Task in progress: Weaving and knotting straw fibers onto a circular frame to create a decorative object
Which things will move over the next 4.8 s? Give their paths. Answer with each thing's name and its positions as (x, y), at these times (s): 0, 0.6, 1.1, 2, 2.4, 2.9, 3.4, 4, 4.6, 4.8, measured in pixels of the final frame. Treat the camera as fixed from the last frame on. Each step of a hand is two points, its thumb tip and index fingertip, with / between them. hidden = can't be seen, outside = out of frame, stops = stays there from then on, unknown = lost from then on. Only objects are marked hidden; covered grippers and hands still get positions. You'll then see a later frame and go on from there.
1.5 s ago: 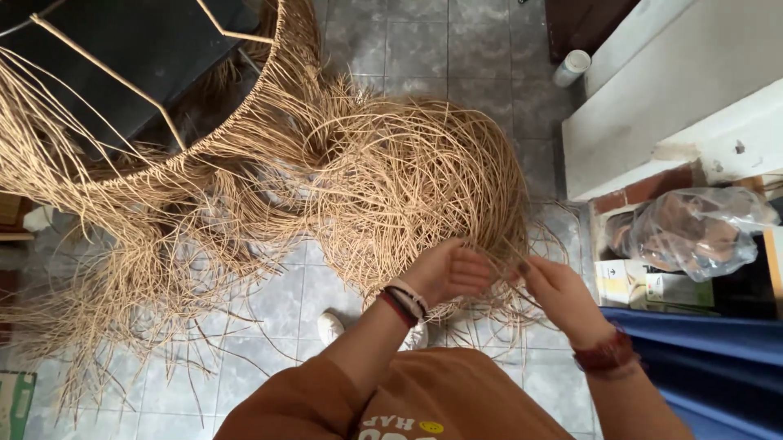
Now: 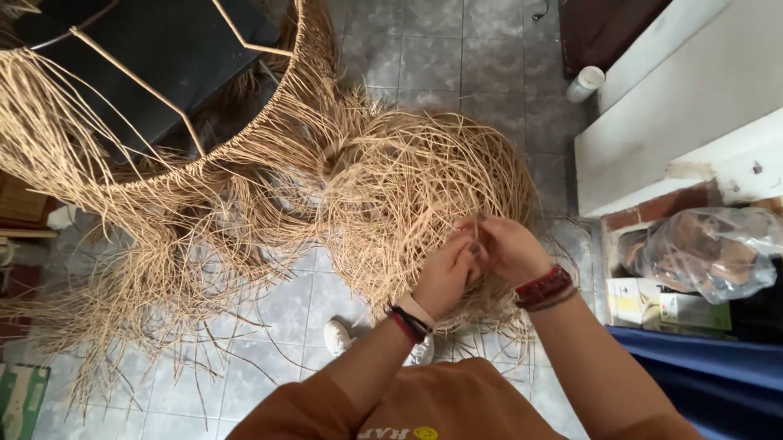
long tan straw strand: (475, 235) (405, 209) (340, 217) (179, 396) (115, 353) (145, 373) (123, 375) (115, 273) (97, 162) (92, 180)
left hand: (477, 254)/(488, 261) (387, 195)/(403, 207) (382, 308)/(392, 292) (140, 363)/(167, 372) (22, 347)/(53, 327) (133, 385)/(132, 372) (130, 399)/(107, 355) (65, 331)/(87, 319) (67, 239)/(58, 241) (109, 198)/(88, 175)
right hand: (475, 216)/(468, 233) (484, 263)/(470, 277) (380, 246)/(372, 263) (176, 362)/(187, 390) (191, 364)/(194, 356) (165, 373)/(166, 363) (131, 379)/(141, 373) (148, 258)/(163, 263) (108, 145)/(118, 144) (86, 177)/(90, 175)

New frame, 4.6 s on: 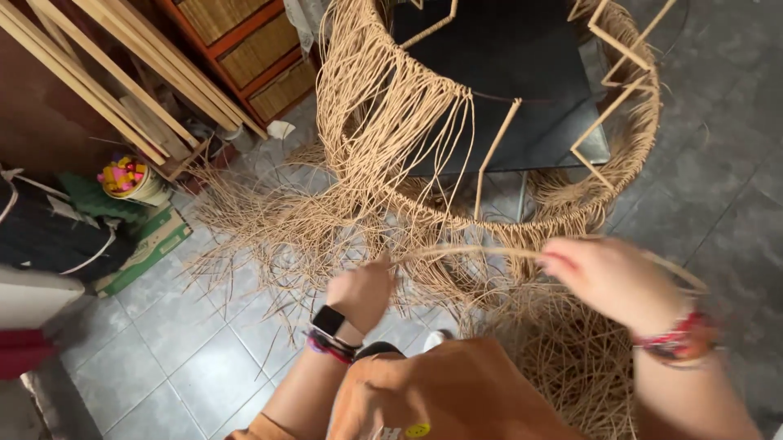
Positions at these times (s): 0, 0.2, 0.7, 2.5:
long tan straw strand: (495, 251) (471, 254) (454, 210) (462, 96)
left hand: (398, 269)/(395, 269) (466, 273)/(463, 240) (426, 226)/(422, 230) (486, 149)/(475, 113)
right hand: (546, 271)/(536, 260) (483, 261)/(474, 249) (482, 219)/(477, 213) (497, 95)/(491, 97)

